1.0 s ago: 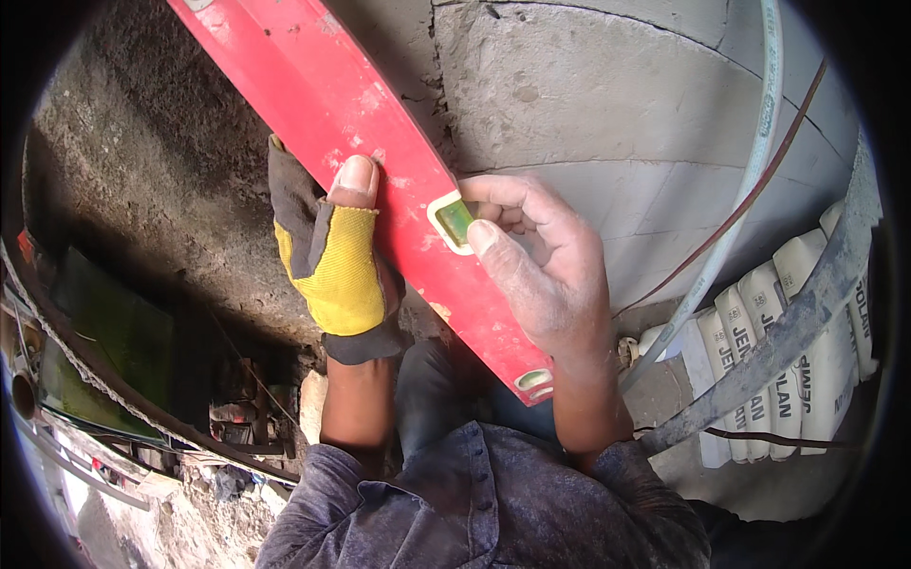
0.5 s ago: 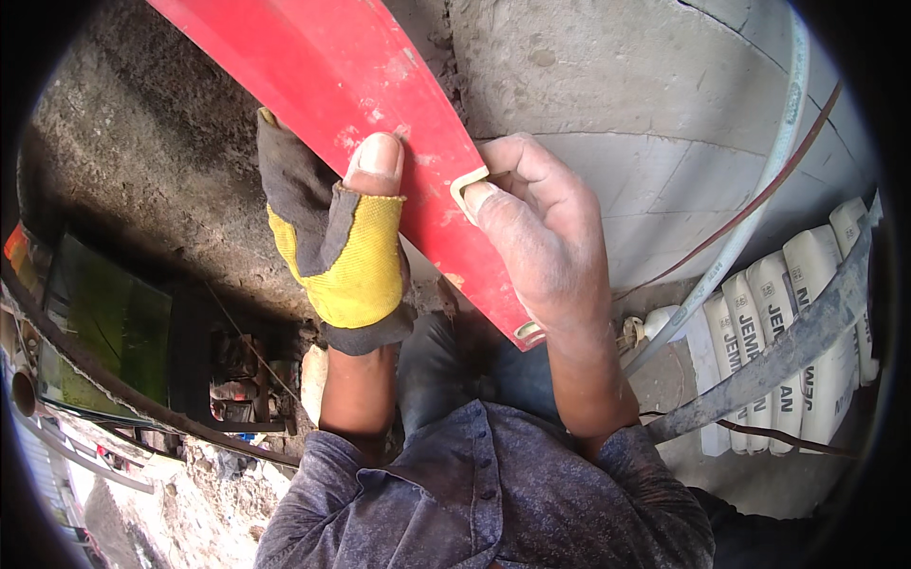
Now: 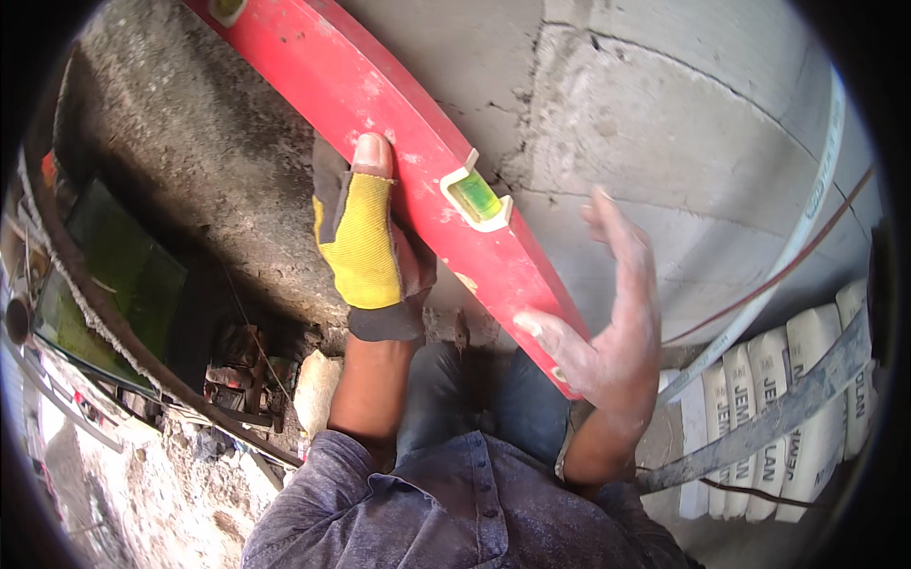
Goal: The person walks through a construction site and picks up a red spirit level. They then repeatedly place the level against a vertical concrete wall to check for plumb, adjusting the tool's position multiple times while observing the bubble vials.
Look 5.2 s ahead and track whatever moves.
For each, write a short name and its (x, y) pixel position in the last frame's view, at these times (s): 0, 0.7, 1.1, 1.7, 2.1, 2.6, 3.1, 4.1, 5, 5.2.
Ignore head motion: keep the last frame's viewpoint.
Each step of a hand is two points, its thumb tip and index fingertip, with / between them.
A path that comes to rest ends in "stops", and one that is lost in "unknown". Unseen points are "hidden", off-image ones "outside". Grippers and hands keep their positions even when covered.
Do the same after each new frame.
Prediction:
red spirit level: (450, 213) (436, 77) (460, 38) outside outside outside outside stops
left hand: (370, 144)/(362, 105) (295, 94)/(313, 66) (308, 60)/(340, 46) outside outside outside outside outside outside outside
right hand: (525, 310)/(599, 195) (660, 164)/(687, 73) (689, 116)/(706, 24) unknown

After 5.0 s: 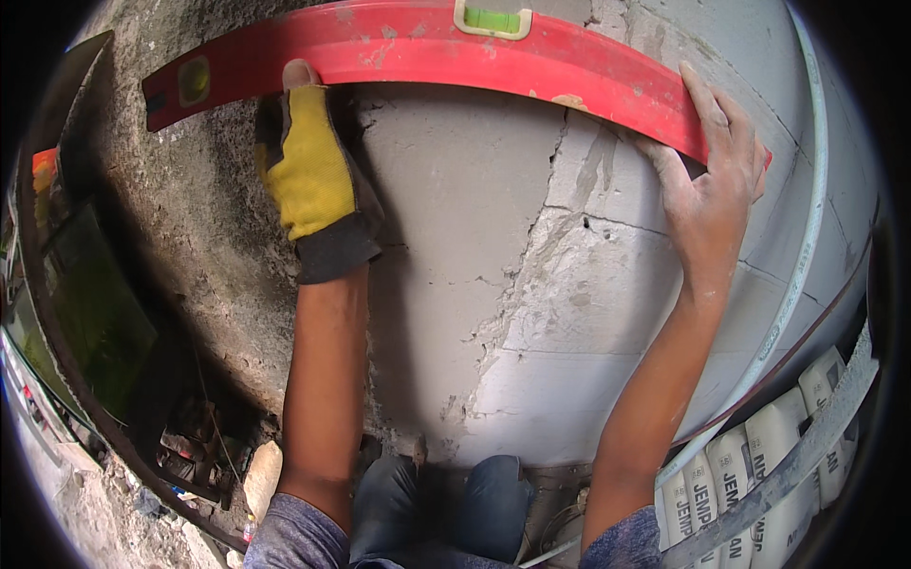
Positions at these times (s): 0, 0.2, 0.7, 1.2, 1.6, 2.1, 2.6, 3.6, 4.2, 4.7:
red spirit level: (488, 51) (486, 54) (485, 49) (486, 51) (483, 52) (484, 55) (486, 58) (485, 56) (505, 63) (499, 209)
left hand: (291, 65)/(316, 83) (271, 63)/(321, 68) (293, 66)/(311, 79) (286, 64)/(312, 69) (291, 70)/(313, 74) (303, 71)/(317, 75) (304, 69)/(313, 75) (306, 70)/(313, 77) (317, 72)/(323, 106) (341, 99)/(347, 98)
right hand: (654, 138)/(687, 72) (652, 135)/(680, 66) (657, 137)/(684, 69) (659, 140)/(687, 71) (652, 140)/(681, 72) (655, 143)/(682, 72) (656, 147)/(682, 75) (650, 139)/(678, 69) (669, 152)/(696, 80) (567, 332)/(632, 293)

